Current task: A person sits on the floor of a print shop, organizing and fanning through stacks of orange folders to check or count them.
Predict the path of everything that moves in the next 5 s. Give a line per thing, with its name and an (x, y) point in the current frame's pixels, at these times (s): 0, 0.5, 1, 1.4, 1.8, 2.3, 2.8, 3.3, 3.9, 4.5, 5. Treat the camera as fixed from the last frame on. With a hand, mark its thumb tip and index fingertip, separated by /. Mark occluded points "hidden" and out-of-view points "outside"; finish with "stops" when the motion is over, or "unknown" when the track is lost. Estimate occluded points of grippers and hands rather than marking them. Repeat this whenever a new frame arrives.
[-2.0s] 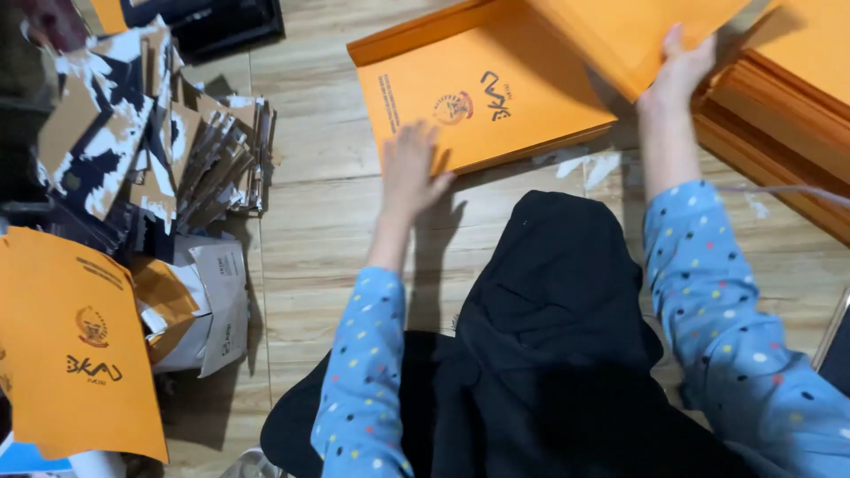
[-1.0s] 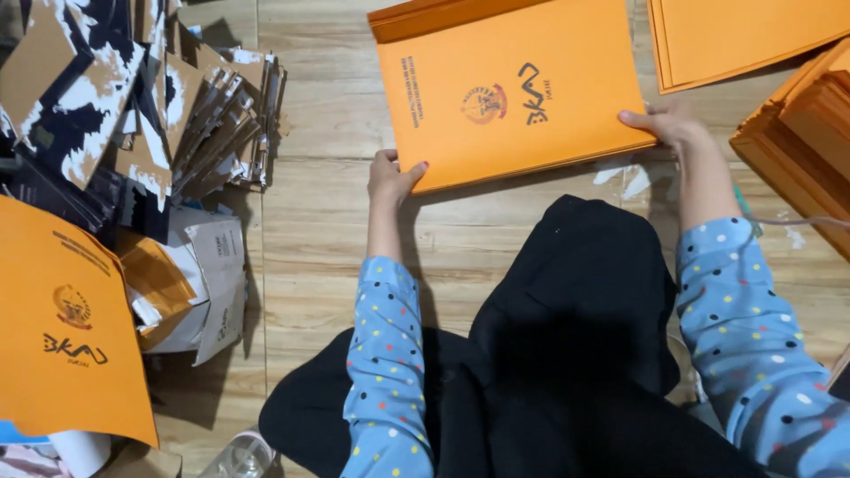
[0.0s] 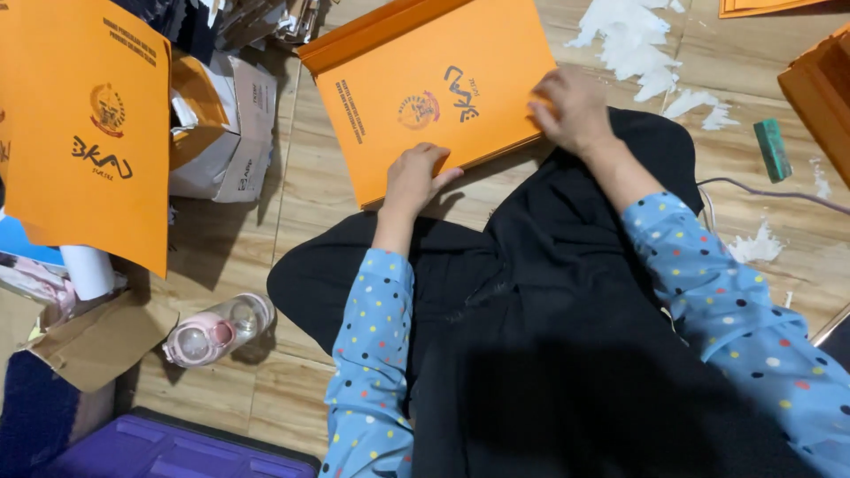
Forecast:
left hand: (456, 171)/(448, 152) (447, 176)/(445, 157) (438, 151)/(435, 161) (441, 164)/(441, 160) (442, 172)/(441, 159) (441, 166)/(442, 158) (431, 166)/(461, 144) (432, 162)/(453, 145) (432, 164)/(454, 141) (447, 176)/(457, 159) (443, 173)/(453, 155)
right hand: (533, 103)/(538, 93) (506, 137)/(515, 127) (512, 129)/(511, 115) (492, 149)/(498, 144) (492, 140)/(497, 138) (488, 137)/(498, 136) (497, 146)/(505, 141) (496, 133)/(499, 127) (499, 127)/(501, 121) (502, 149)/(505, 140) (506, 123)/(513, 127)

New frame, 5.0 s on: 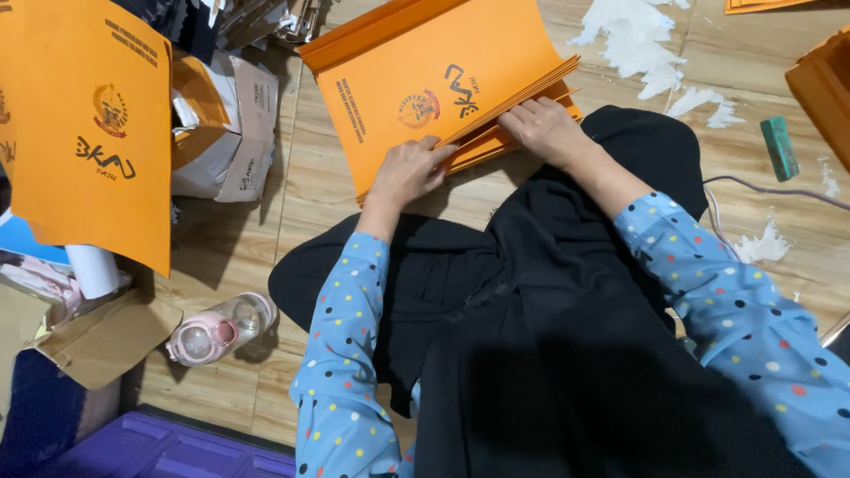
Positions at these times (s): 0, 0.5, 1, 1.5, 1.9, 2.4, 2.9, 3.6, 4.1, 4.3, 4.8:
left hand: (442, 172)/(452, 154) (425, 147)/(467, 130) (440, 172)/(449, 156) (437, 165)/(449, 158) (419, 149)/(466, 130) (440, 175)/(444, 159) (431, 162)/(438, 161) (427, 166)/(451, 151) (437, 177)/(445, 164) (438, 181)/(445, 163) (426, 163)/(446, 151)
right hand: (505, 121)/(512, 125) (494, 142)/(502, 129) (500, 129)/(503, 127) (503, 140)/(514, 138) (502, 135)/(502, 125) (504, 131)/(510, 132) (505, 143)/(516, 141) (505, 129)/(506, 129) (495, 156)/(502, 140) (501, 149)/(506, 137) (501, 151)/(507, 145)

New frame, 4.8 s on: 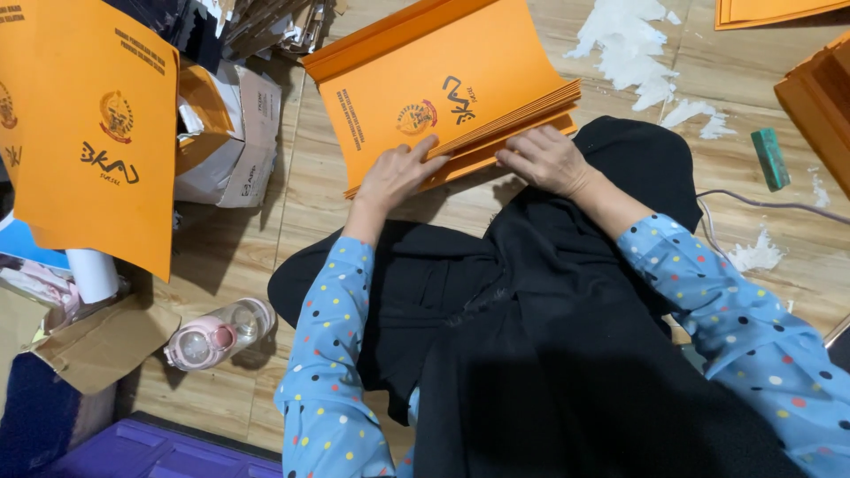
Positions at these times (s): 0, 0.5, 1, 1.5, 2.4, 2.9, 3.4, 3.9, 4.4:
left hand: (426, 171)/(446, 160) (434, 183)/(441, 173) (421, 169)/(438, 166) (433, 191)/(438, 173) (429, 180)/(437, 172) (422, 165)/(448, 159) (431, 192)/(436, 173) (428, 189)/(435, 173) (424, 171)/(460, 160)

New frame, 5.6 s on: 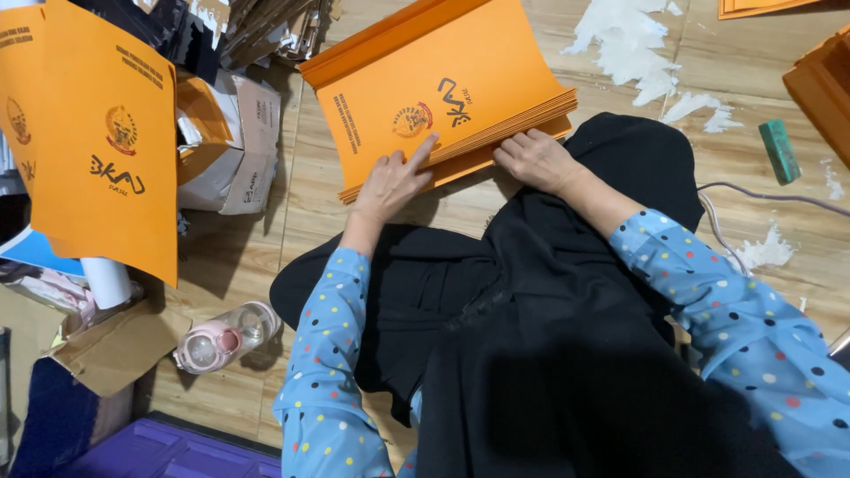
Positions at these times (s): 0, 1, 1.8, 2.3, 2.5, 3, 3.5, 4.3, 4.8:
left hand: (411, 169)/(425, 174) (411, 166)/(421, 173) (421, 182)/(424, 177) (405, 162)/(432, 167) (412, 167)/(417, 175) (422, 185)/(417, 177) (410, 166)/(423, 172) (404, 163)/(427, 164) (409, 169)/(415, 176)

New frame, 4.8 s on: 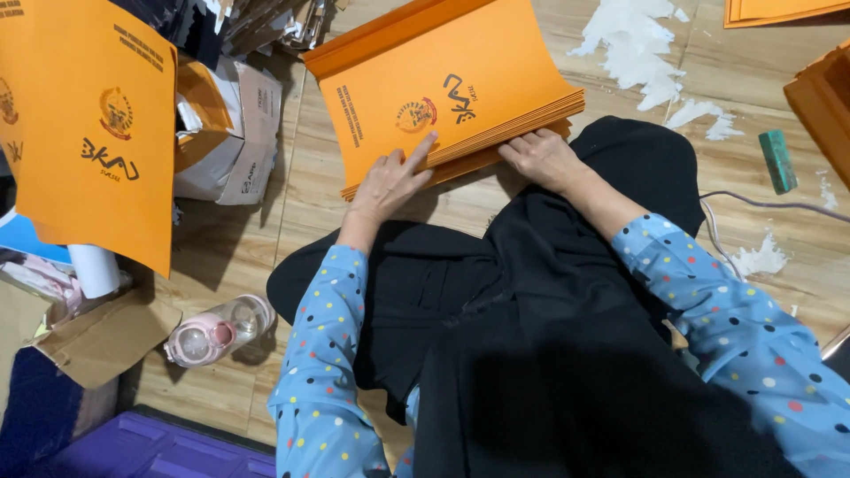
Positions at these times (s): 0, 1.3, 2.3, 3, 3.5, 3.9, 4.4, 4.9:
left hand: (416, 166)/(421, 173) (443, 191)/(430, 161) (414, 160)/(416, 156) (434, 178)/(429, 174) (422, 160)/(425, 159) (437, 185)/(427, 171) (413, 174)/(417, 171) (429, 187)/(433, 168)
right hand: (507, 148)/(514, 154) (479, 110)/(481, 107) (482, 107)/(469, 95) (486, 108)/(480, 102) (486, 116)/(468, 102) (488, 119)/(481, 104) (480, 151)/(461, 103) (489, 119)/(478, 107)

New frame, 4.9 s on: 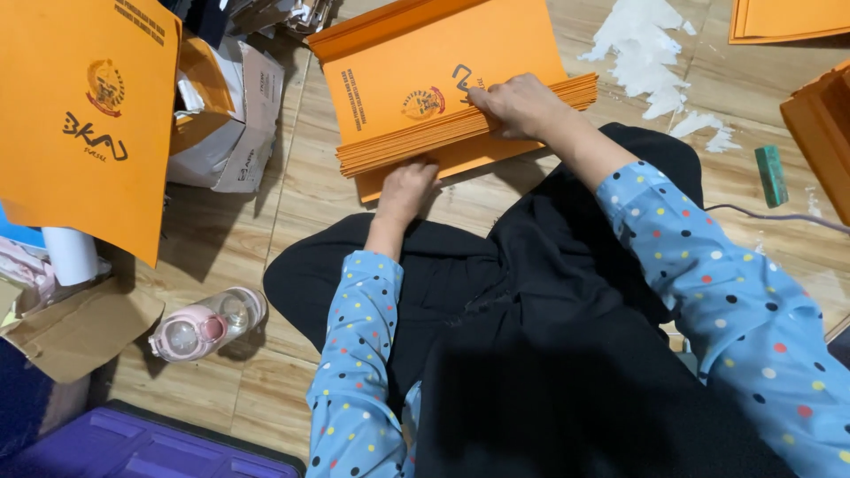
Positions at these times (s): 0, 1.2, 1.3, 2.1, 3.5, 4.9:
left hand: (432, 185)/(438, 166) (437, 183)/(427, 177) (436, 183)/(428, 178) (431, 178)/(440, 167) (459, 182)/(460, 158) (428, 180)/(414, 177)
right hand: (499, 120)/(489, 107) (497, 122)/(472, 98) (497, 133)/(471, 98) (501, 127)/(474, 102) (499, 124)/(475, 89) (496, 138)/(478, 91)

